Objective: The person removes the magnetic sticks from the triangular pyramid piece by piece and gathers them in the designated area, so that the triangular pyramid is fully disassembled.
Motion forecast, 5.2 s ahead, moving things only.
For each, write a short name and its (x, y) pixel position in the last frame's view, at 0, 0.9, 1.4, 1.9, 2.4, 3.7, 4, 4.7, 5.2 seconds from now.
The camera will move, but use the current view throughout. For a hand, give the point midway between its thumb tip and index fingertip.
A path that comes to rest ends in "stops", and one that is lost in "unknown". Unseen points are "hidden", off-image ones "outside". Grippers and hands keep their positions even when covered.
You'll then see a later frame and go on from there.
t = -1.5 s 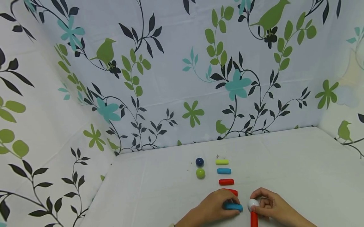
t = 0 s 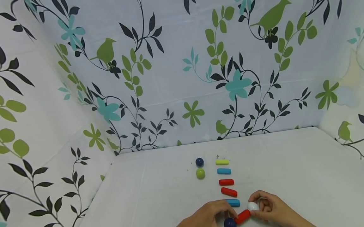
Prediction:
red magnetic stick: (242, 217) (243, 219) (243, 219) (243, 219) (242, 220) (237, 220) (236, 221) (233, 218) (235, 217)
white ball: (253, 207) (253, 208) (253, 208) (253, 209) (252, 210) (251, 215) stops
dark blue ball: (230, 223) (225, 218) (206, 190) (200, 185) stops
left hand: (232, 222) (227, 216) (208, 189) (200, 181) (201, 180) (234, 219) (233, 218) (238, 214) (248, 213)

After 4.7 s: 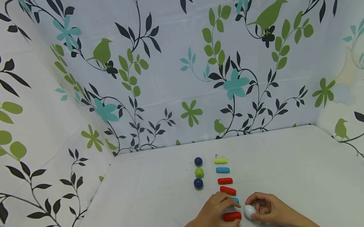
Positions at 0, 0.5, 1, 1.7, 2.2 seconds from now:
white ball: (250, 212) (250, 212) (250, 213) (230, 204) (208, 199)
left hand: (237, 212) (247, 212) (248, 212) (228, 202) (208, 198)

